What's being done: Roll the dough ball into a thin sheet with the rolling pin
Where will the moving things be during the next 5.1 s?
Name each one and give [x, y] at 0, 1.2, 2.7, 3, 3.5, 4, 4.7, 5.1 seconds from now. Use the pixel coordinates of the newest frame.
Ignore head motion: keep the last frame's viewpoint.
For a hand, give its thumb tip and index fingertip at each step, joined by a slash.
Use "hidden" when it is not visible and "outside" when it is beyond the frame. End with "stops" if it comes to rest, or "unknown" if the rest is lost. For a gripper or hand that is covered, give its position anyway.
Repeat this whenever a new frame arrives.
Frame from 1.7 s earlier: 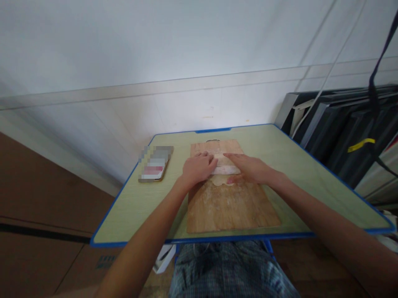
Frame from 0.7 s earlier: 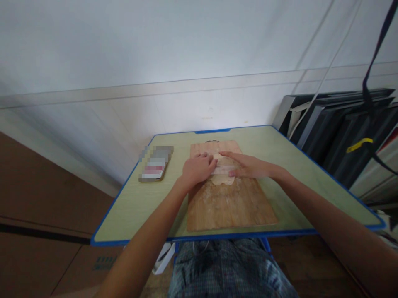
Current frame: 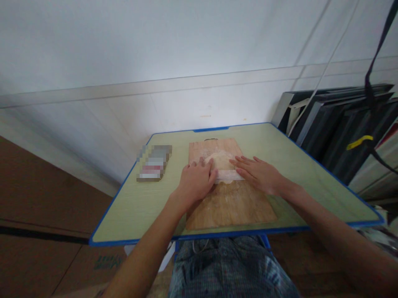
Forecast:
wooden rolling pin: [225, 175] [223, 172] [223, 169] [222, 167] [215, 157] [218, 159] [219, 160] [216, 157]
left hand: [217, 171]/[213, 160] [214, 167]/[211, 159] [213, 162]/[209, 163] [213, 159]/[209, 159] [217, 159]/[212, 162] [222, 167]/[215, 162] [220, 169]/[216, 164] [218, 167]/[213, 167]
right hand: [237, 172]/[229, 162] [229, 155]/[232, 160] [227, 152]/[224, 151] [227, 150]/[225, 149] [207, 136]/[211, 137] [219, 141]/[218, 140] [223, 144]/[217, 139] [211, 143]/[212, 134]

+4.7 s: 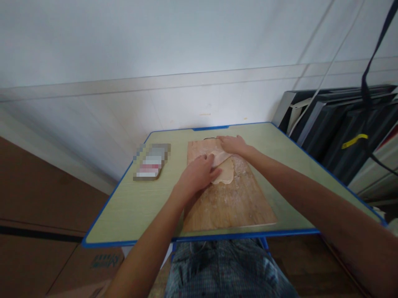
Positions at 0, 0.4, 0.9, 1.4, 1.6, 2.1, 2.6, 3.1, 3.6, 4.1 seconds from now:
left hand: [219, 169]/[215, 164] [217, 167]/[212, 167] [219, 169]/[213, 163] [219, 169]/[213, 162] [218, 168]/[212, 162] [218, 167]/[212, 163] [218, 166]/[212, 164] [218, 166]/[211, 165] [212, 161]/[214, 155] [215, 168]/[213, 156]
right hand: [222, 143]/[216, 138] [210, 142]/[211, 133] [216, 143]/[215, 136] [212, 142]/[214, 135] [207, 142]/[211, 134] [217, 142]/[217, 138] stops

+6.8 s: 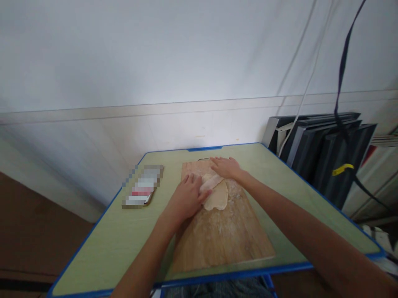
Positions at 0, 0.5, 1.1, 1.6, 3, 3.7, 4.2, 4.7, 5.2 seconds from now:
left hand: [210, 189]/[205, 185] [209, 188]/[205, 183] [210, 191]/[203, 180] [210, 192]/[203, 180] [210, 192]/[202, 179] [209, 190]/[204, 183] [212, 192]/[204, 184] [216, 196]/[208, 183] [217, 197]/[208, 183]

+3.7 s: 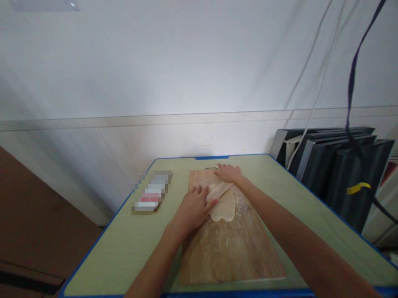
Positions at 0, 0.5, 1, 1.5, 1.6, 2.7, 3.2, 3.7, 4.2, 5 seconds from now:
left hand: [216, 199]/[212, 191] [220, 202]/[212, 192] [224, 205]/[215, 192] [225, 207]/[216, 192] [224, 206]/[215, 192] [220, 203]/[214, 195] [221, 203]/[213, 192] [218, 204]/[210, 187] [217, 206]/[210, 187] [223, 210]/[216, 187]

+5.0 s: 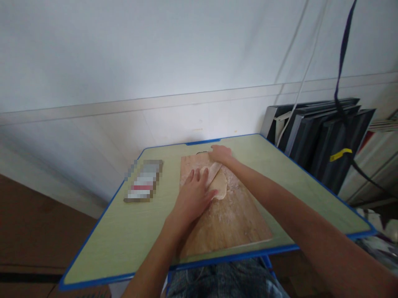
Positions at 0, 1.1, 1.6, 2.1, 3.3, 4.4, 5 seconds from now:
left hand: [215, 190]/[207, 170] [210, 180]/[202, 169] [207, 178]/[199, 170] [207, 177]/[201, 171] [215, 186]/[203, 171] [222, 191]/[208, 172] [225, 192]/[212, 175]

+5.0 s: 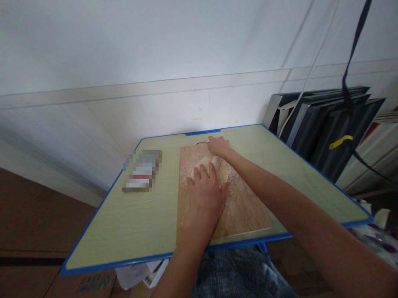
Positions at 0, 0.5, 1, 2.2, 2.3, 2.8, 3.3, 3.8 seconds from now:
left hand: [225, 182]/[211, 165] [230, 183]/[215, 163] [227, 184]/[215, 165] [224, 183]/[213, 164] [225, 183]/[212, 165] [232, 186]/[219, 165] [235, 187]/[219, 163] [227, 184]/[213, 163]
right hand: [211, 144]/[209, 142] [212, 146]/[208, 145] [209, 147]/[207, 148] [202, 147]/[203, 148] [202, 147]/[202, 148] [207, 147]/[206, 146] [210, 145]/[208, 142] [203, 146]/[201, 146]

